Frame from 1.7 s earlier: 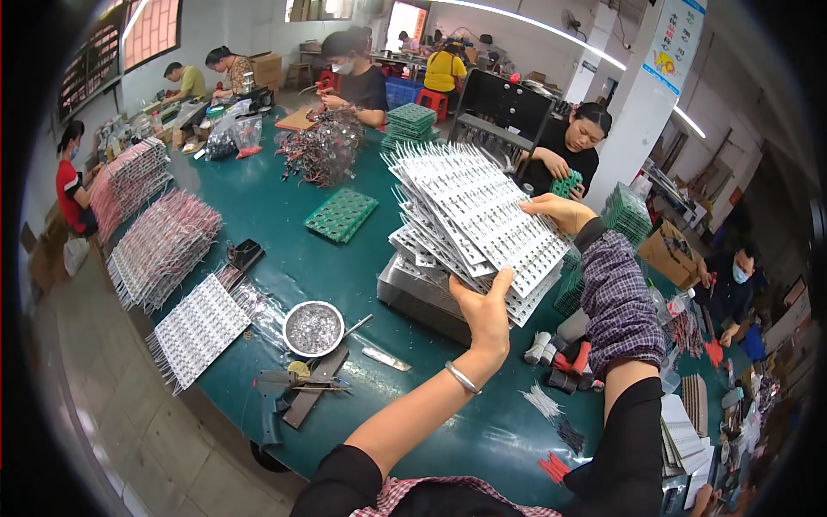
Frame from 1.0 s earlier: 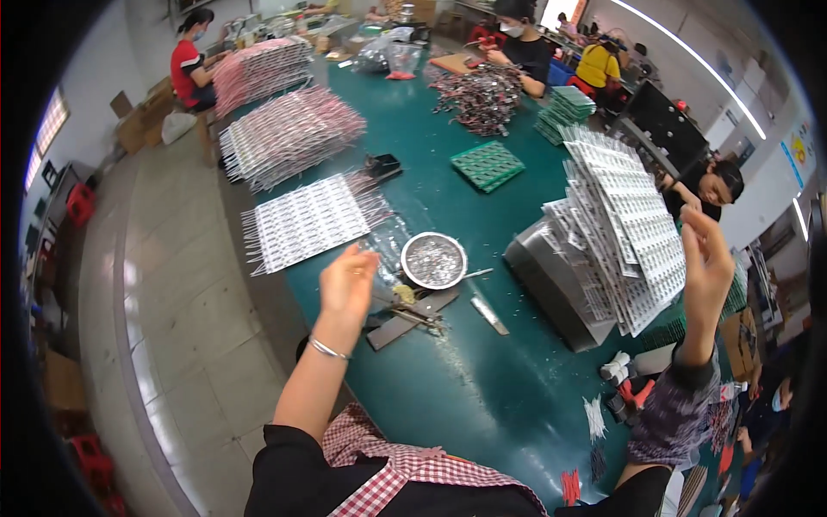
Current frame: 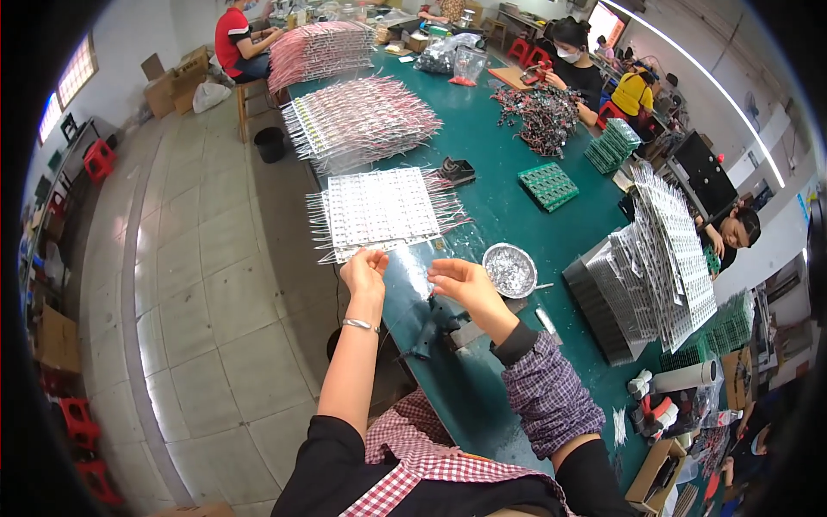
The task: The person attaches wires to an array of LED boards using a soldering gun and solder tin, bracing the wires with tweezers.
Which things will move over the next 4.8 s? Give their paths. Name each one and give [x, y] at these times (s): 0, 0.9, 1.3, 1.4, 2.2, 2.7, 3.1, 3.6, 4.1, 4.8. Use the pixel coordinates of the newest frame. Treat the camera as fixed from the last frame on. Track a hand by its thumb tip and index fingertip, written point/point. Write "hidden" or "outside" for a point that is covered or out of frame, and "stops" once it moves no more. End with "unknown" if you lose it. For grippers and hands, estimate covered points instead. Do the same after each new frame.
white LED board panel with wires: [381, 209] [412, 214] [615, 193] [689, 217] [687, 262] stops
white LED board panel with wires: hidden [381, 216] [381, 216] [381, 216] [342, 212] [514, 328] [537, 428] [541, 424] [536, 422] [545, 427]
dark green soldering gun: [438, 315] [438, 315] [438, 315] [438, 315] [438, 315] [438, 315] [438, 315] [438, 315] [429, 283] [424, 288]
left hand: [367, 246]/[368, 246] [426, 239]/[438, 255] [426, 268]/[424, 259] [346, 264]/[340, 258] [286, 245]/[290, 251] [424, 305]/[425, 305] [514, 383]/[510, 384] [428, 312]/[426, 284] [406, 304]/[403, 280] [400, 310]/[400, 287]
right hand: [432, 278]/[428, 266] [469, 242]/[446, 245] [663, 255]/[659, 239] [725, 267]/[725, 247] [711, 257]/[711, 249] [615, 447]/[629, 435] [544, 510]/[572, 504] [494, 469]/[535, 459] [511, 470]/[548, 453] [520, 282]/[520, 266]

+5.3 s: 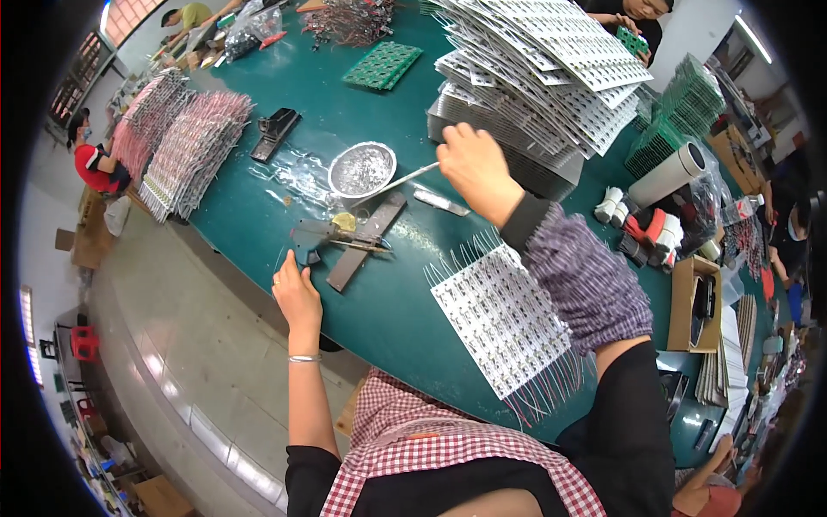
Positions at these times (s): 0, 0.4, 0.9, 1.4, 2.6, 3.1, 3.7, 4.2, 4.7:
thin white strip: [394, 184] [471, 332] [429, 380] [429, 384] [463, 359] [505, 334] [508, 333] [518, 331] [526, 341]
left hand: [306, 271]/[290, 251] [417, 336]/[417, 313] [381, 406]/[375, 411] [386, 415]/[380, 422] [417, 392]/[419, 388] [463, 368]/[462, 368] [466, 367]/[472, 360] [468, 375]/[485, 361] [474, 375]/[489, 361]
right hand: [456, 167]/[456, 164] [541, 330]/[530, 321] [544, 360]/[552, 342] [536, 360]/[549, 338] [532, 362]/[547, 339] [530, 364]/[545, 339] [526, 367]/[542, 341] [527, 367]/[544, 343] [567, 340]/[575, 316]

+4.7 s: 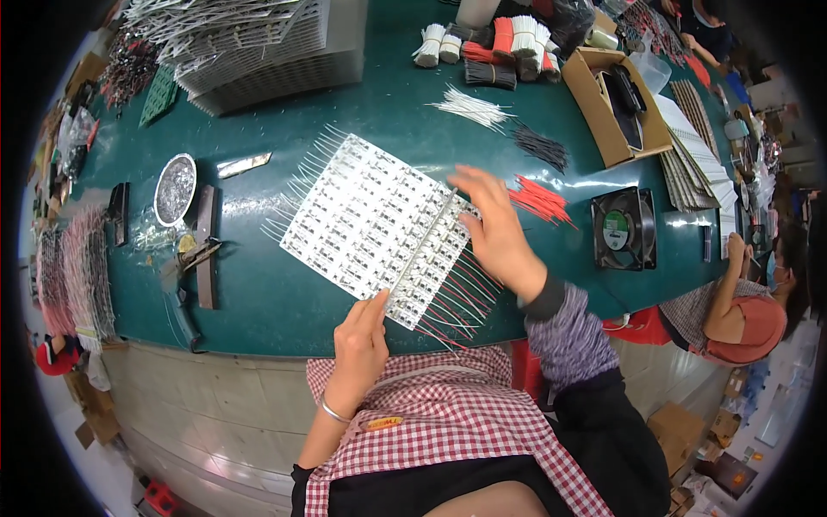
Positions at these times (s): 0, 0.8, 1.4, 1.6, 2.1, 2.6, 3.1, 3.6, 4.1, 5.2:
thin white strip: [421, 243] [434, 254] [426, 293] [364, 335] [257, 253] [266, 224] [260, 246] stops
dark green soldering gun: [172, 282] [172, 282] [172, 282] [172, 282] [172, 282] [172, 282] [172, 282] [170, 281] [172, 284] [135, 334]
bunch of loose white wires: [473, 109] [473, 109] [473, 109] [473, 109] [473, 109] [473, 109] [473, 109] [473, 109] [473, 109] [400, 124]
bunch of loose red wires: [540, 202] [540, 202] [540, 202] [540, 202] [540, 202] [540, 202] [529, 195] [538, 181] stops
left hand: [380, 313]/[385, 290] [392, 330]/[402, 291] [383, 367]/[393, 333] [332, 388]/[334, 368] [279, 329]/[270, 302] [274, 303]/[267, 277] [209, 281]/[195, 265] [163, 282]/[153, 286] [181, 312]/[166, 299] [158, 339]/[154, 318]
right hand: [465, 219]/[452, 188] [471, 223]/[461, 212] [443, 265]/[439, 207] [438, 254]/[425, 197] [411, 350]/[390, 287] [458, 281]/[445, 252] [534, 217]/[539, 185] [468, 218]/[455, 195] [503, 144]/[500, 119] [413, 134]/[407, 123]

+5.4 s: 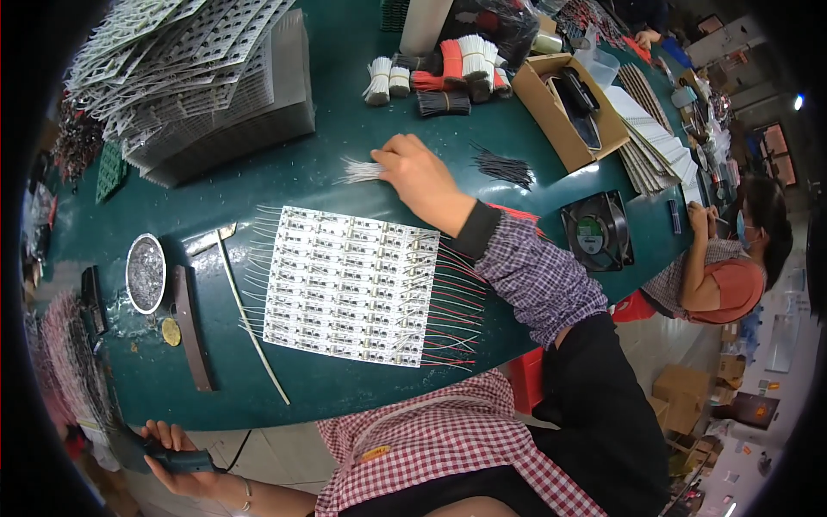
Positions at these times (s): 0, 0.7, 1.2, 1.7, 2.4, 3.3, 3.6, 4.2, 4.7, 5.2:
dark green soldering gun: [133, 447] [146, 439] [148, 442] [151, 458] [178, 407] [197, 398] [203, 391] [325, 352] [351, 324] [353, 323]
bunch of loose black wires: [503, 168] [470, 164] [482, 167] stops
bunch of loose red wires: [519, 216] [519, 216] [503, 224] [502, 215] stops
left hand: [148, 454]/[143, 427] [165, 444]/[163, 421] [165, 446]/[164, 424] [171, 463]/[167, 436] [201, 427]/[204, 393] [223, 421]/[215, 378] [234, 418]/[223, 369] [351, 357]/[329, 346] [376, 331]/[362, 320] [376, 328]/[364, 320]
right hand: [388, 172]/[377, 158] [489, 170]/[482, 159] [508, 229]/[506, 209] [499, 200]/[492, 185] [390, 167]/[383, 166] [403, 208]/[407, 210] [426, 203]/[417, 199] [435, 250]/[419, 232] stops

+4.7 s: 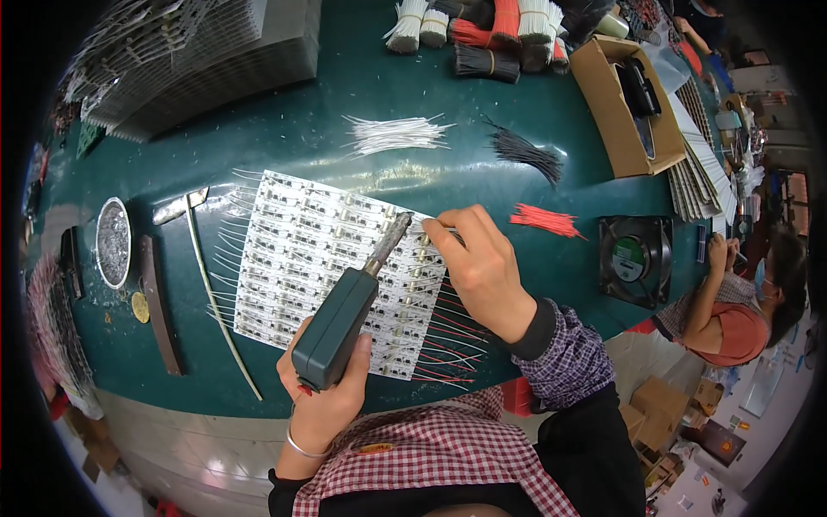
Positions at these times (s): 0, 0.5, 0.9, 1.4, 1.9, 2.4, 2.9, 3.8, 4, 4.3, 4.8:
dark green soldering gun: [336, 326] [338, 326] [320, 336] [325, 338] [332, 341] [336, 340] [318, 354] [331, 357] [330, 358] [322, 362] [321, 366]
left hand: [365, 338]/[350, 324] [366, 336]/[353, 324] [355, 344]/[340, 332] [356, 350]/[342, 337] [358, 353]/[346, 338] [358, 350]/[349, 340] [350, 362]/[336, 348] [355, 366]/[347, 354] [354, 368]/[344, 354] [350, 370]/[340, 357] [349, 374]/[338, 361]
right hand: [445, 249]/[434, 222] [442, 249]/[433, 222] [444, 249]/[434, 222] [442, 259]/[432, 230] [447, 261]/[429, 235] [439, 265]/[429, 236] [440, 272]/[429, 241] [438, 277]/[425, 248] [437, 277]/[425, 249] [437, 276]/[426, 249] [438, 289]/[426, 259]

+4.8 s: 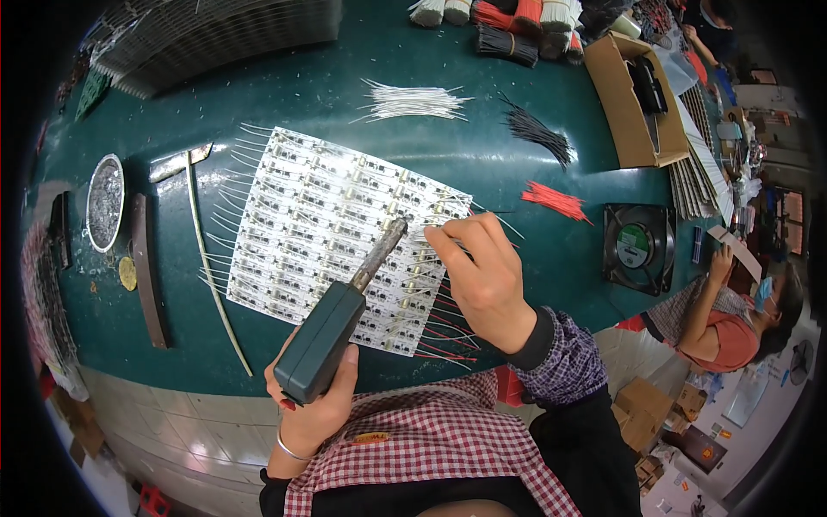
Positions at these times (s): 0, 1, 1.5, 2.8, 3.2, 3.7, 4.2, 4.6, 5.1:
dark green soldering gun: [320, 339] [329, 345] [327, 344] [311, 349] [318, 355] [325, 355] [316, 361] [327, 354] [319, 359]
left hand: [351, 349]/[340, 333] [352, 355]/[345, 343] [351, 356]/[344, 343] [342, 365]/[323, 338] [345, 365]/[333, 350] [349, 368]/[341, 354] [344, 372]/[331, 353] stops
right hand: [449, 262]/[440, 229] [443, 262]/[432, 234] [445, 263]/[432, 233] [445, 272]/[432, 246] stops

